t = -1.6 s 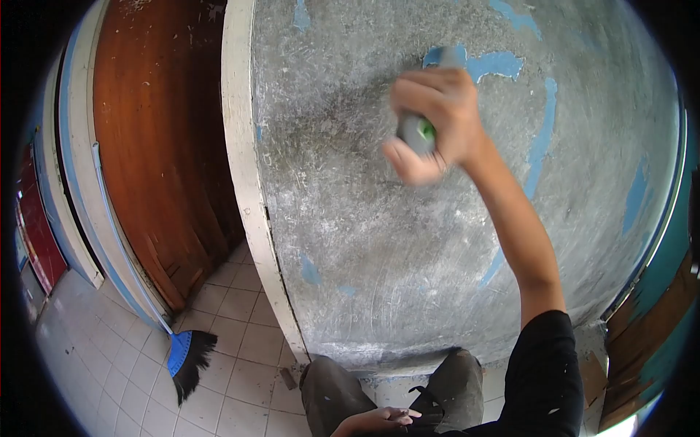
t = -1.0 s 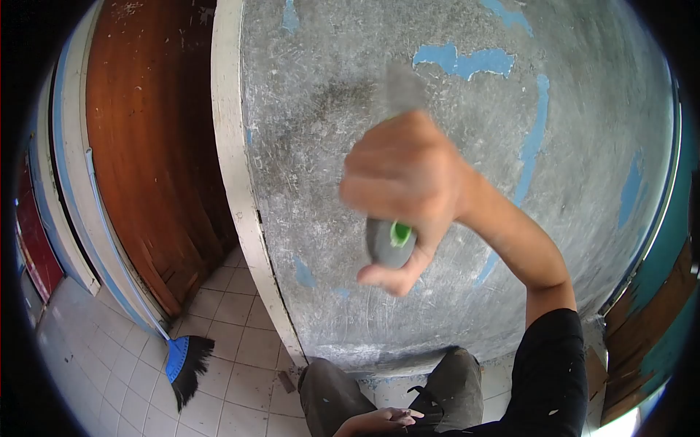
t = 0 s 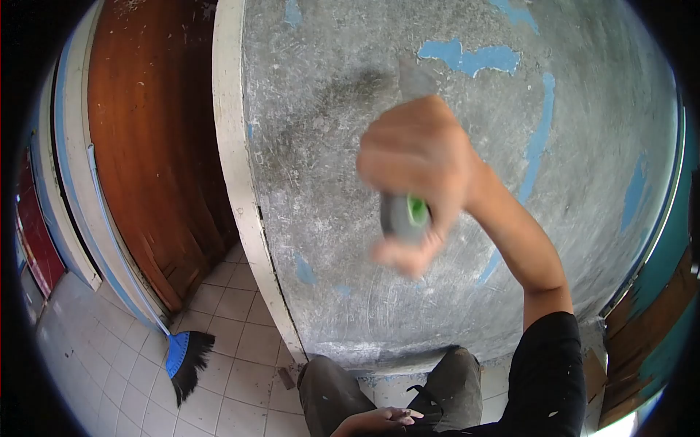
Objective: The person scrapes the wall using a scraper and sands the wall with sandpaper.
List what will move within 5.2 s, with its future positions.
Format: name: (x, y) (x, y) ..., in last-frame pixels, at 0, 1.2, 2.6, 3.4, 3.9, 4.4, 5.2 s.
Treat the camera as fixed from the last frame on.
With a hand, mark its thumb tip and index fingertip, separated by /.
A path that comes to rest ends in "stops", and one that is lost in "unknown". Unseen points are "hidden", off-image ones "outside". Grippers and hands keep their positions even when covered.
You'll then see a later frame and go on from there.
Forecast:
scraper with green and grey handle: (409, 147) (428, 110) (442, 353) (482, 376) (482, 389) (448, 391) (497, 340)
folded pinkish sandpaper sheet: (402, 416) (401, 417) hidden (381, 371) (341, 398) (387, 400) (360, 354)
left hand: (414, 421)/(421, 418) (413, 421)/(420, 417) (505, 398)/(497, 391) (397, 373)/(402, 370) (345, 401)/(346, 399) (392, 396)/(388, 384) (366, 360)/(373, 348)
right hand: (373, 201)/(400, 150) (373, 199)/(406, 153) (429, 364)/(436, 364) (469, 388)/(475, 388) (475, 398)/(464, 396) (444, 393)/(436, 378) (484, 346)/(482, 344)

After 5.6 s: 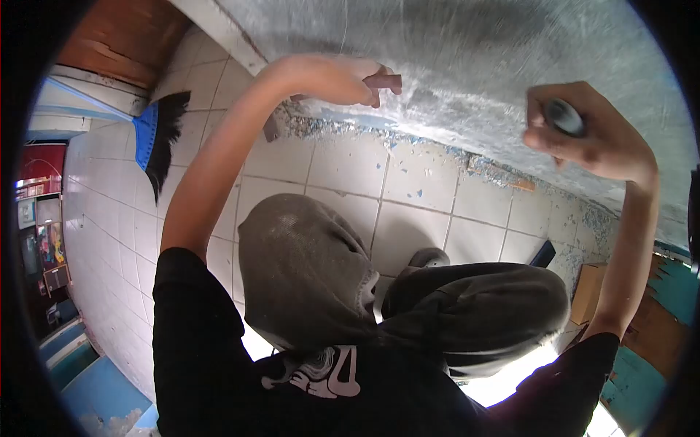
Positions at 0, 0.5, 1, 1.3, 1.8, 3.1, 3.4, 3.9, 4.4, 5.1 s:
scraper with green and grey handle: (562, 120) (449, 139) (531, 382) (473, 397) (445, 281) (427, 197) (423, 200) (413, 201) (403, 196) (390, 200)
folded pinkish sandpaper sheet: (383, 82) (256, 111) (204, 186) (202, 166) (274, 103) (306, 62) (286, 55) (343, 111) (304, 177) (280, 127)
left hand: (364, 99)/(388, 88) (255, 141)/(276, 101) (214, 222)/(148, 130) (222, 209)/(199, 136) (292, 101)/(269, 101) (303, 60)/(306, 57) (296, 59)/(299, 60) (348, 96)/(346, 98) (287, 168)/(290, 156) (264, 116)/(266, 103)
right hand: (527, 143)/(551, 147) (435, 142)/(457, 123) (571, 370)/(589, 334) (499, 380)/(514, 351) (458, 269)/(464, 247) (436, 187)/(437, 185) (439, 197)/(439, 190) (429, 209)/(435, 194) (421, 205)/(426, 189) (409, 208)/(414, 189)

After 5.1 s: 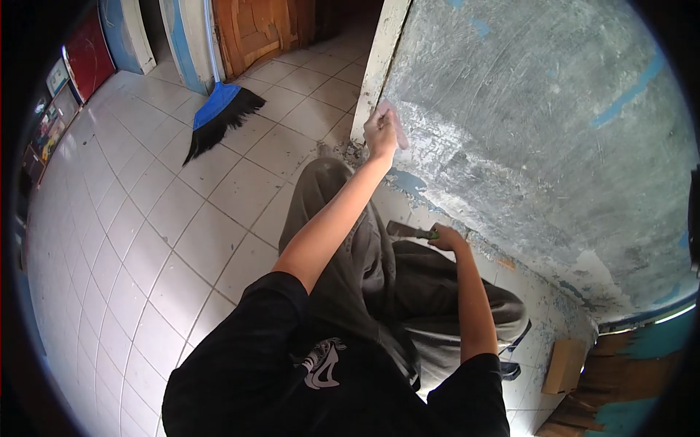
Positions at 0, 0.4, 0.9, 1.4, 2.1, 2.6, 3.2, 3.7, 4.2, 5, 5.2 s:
scraper with green and grey handle: (416, 233) (416, 225) (390, 231) (404, 236) stops
folded pinkish sandpaper sheet: (395, 126) (422, 115) (440, 127) (430, 122) (438, 133) (423, 119) (402, 109) (395, 103) (461, 144) (422, 115) (396, 103)
left hand: (393, 113)/(395, 109) (452, 126)/(424, 105) (469, 132)/(433, 117) (457, 150)/(435, 117) (419, 123)/(422, 127) (368, 87)/(375, 91) (360, 85)/(365, 86) (368, 87)/(373, 89) (366, 85)/(370, 86) (369, 90)/(378, 92) (371, 93)/(376, 94)
right hand: (428, 244)/(433, 233) (423, 238)/(428, 230) (417, 251)/(419, 244) (426, 223)/(428, 214) (444, 154)/(433, 133) (430, 140)/(423, 119) (407, 137)/(404, 111) (399, 134)/(399, 106) (455, 170)/(454, 143) (424, 143)/(420, 116) (402, 132)/(396, 106)

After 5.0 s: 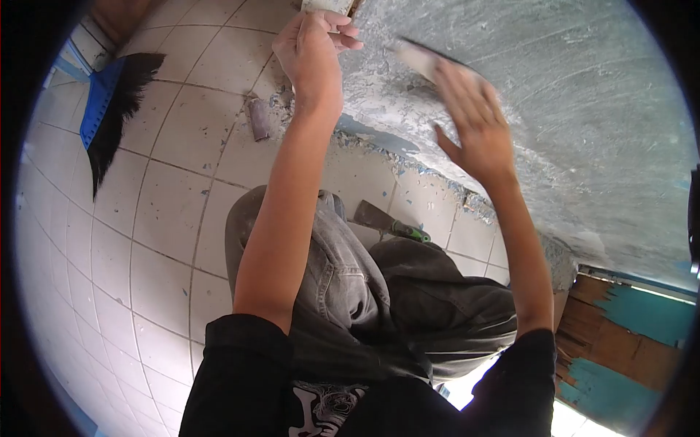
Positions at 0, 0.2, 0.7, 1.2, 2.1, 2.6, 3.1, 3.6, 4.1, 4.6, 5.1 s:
folded pinkish sandpaper sheet: (440, 69) (386, 41) (447, 74) (502, 130) (454, 86) (506, 138) (411, 59) (392, 44) (508, 135) (438, 78) (388, 55)
left hand: (320, 21)/(344, 24) (325, 27)/(338, 27) (329, 24)/(339, 23) (315, 17)/(329, 20) (324, 16)/(333, 19) (310, 15)/(318, 18) (302, 22)/(310, 19) (332, 24)/(341, 21) (324, 23)/(333, 21) stops
right hand: (438, 123)/(438, 74) (397, 100)/(387, 51) (441, 127)/(445, 78) (483, 156)/(491, 124) (438, 137)/(446, 88) (483, 161)/(495, 131) (414, 116)/(415, 66) (399, 107)/(392, 51) (488, 163)/(497, 129) (453, 127)/(441, 84) (395, 111)/(382, 64)

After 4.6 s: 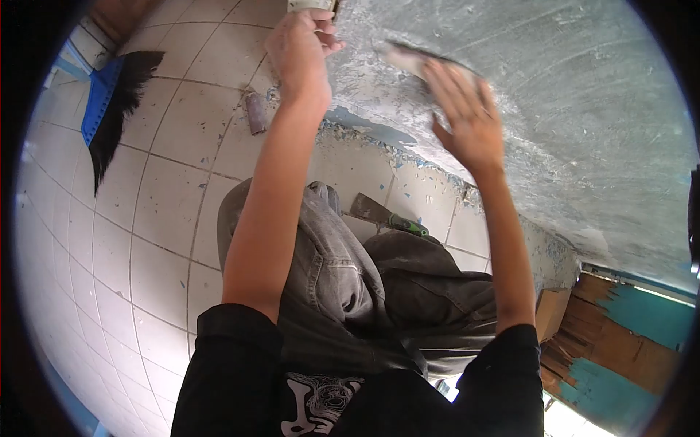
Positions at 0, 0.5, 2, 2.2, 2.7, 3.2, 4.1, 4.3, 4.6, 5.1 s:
folded pinkish sandpaper sheet: (430, 67) (377, 45) (360, 84) (389, 94) (360, 66) (442, 122) (489, 175) (463, 174) (450, 109) (444, 107)
left hand: (316, 16)/(325, 14) (313, 19)/(322, 14) (317, 17)/(325, 18) (317, 17)/(325, 17) (325, 20)/(334, 19) (327, 18)/(335, 15) (489, 157)/(493, 148) (475, 186)/(460, 153) (460, 127)/(474, 68) (427, 128)/(462, 116)
right hand: (447, 117)/(431, 72) (387, 101)/(370, 53) (372, 116)/(344, 87) (414, 128)/(389, 99) (361, 103)/(341, 74) (458, 142)/(441, 124) (498, 198)/(492, 179) (477, 199)/(468, 184) (472, 196)/(456, 179) (425, 193)/(419, 185)

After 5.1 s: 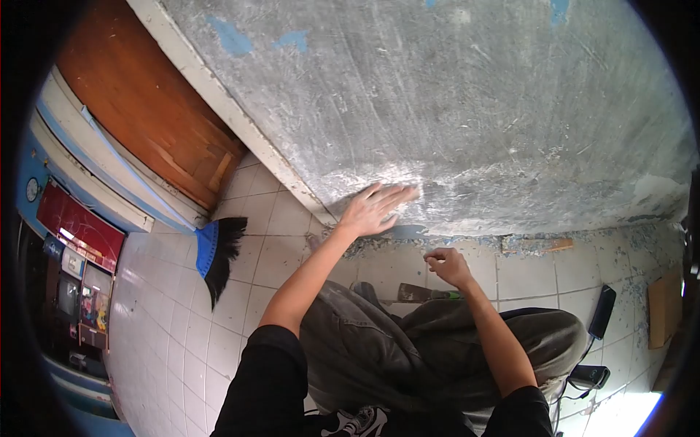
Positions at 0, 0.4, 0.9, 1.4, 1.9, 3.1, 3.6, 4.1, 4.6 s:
folded pinkish sandpaper sheet: (394, 194) (398, 203) (409, 237) (417, 241) (417, 245) (396, 226) (416, 200) (374, 183) (395, 178)
left hand: (394, 214)/(408, 192) (389, 221)/(411, 213) (305, 297)/(301, 285) (308, 375)/(304, 371) (308, 375)/(306, 375) (380, 247)/(376, 234) (422, 195)/(425, 201) (379, 174)/(391, 181) (408, 184)/(415, 192)
right hand: (428, 260)/(425, 257) (412, 264)/(414, 252) (421, 248)/(426, 244) (424, 247)/(429, 244) (423, 251)/(427, 246) (423, 230)/(420, 232) (452, 209)/(445, 212) (440, 225)/(436, 230) (437, 233)/(435, 236)

